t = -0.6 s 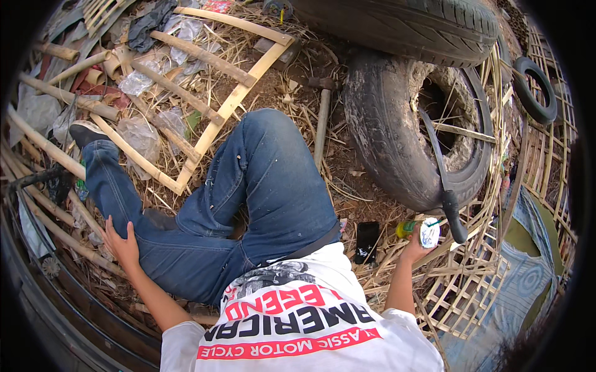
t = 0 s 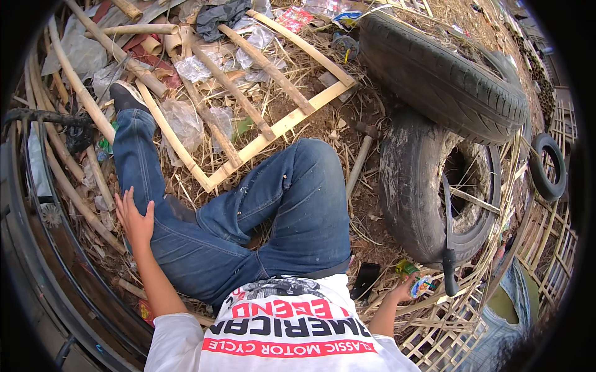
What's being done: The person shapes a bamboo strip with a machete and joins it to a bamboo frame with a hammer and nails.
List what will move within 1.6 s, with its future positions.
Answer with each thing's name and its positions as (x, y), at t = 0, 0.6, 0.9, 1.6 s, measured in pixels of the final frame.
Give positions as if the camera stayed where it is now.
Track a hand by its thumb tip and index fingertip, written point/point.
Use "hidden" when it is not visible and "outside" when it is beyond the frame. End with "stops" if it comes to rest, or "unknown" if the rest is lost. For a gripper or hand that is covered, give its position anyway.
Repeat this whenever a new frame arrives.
bamboo frame with slats: (237, 96) (237, 96) (230, 86) (230, 80)
left hand: (149, 204)/(130, 187) (176, 188)/(156, 171) (202, 179)/(180, 172) (199, 169)/(197, 161)
right hand: (413, 274)/(419, 279) (380, 284)/(390, 285) (367, 225)/(379, 220) (272, 167)/(279, 160)

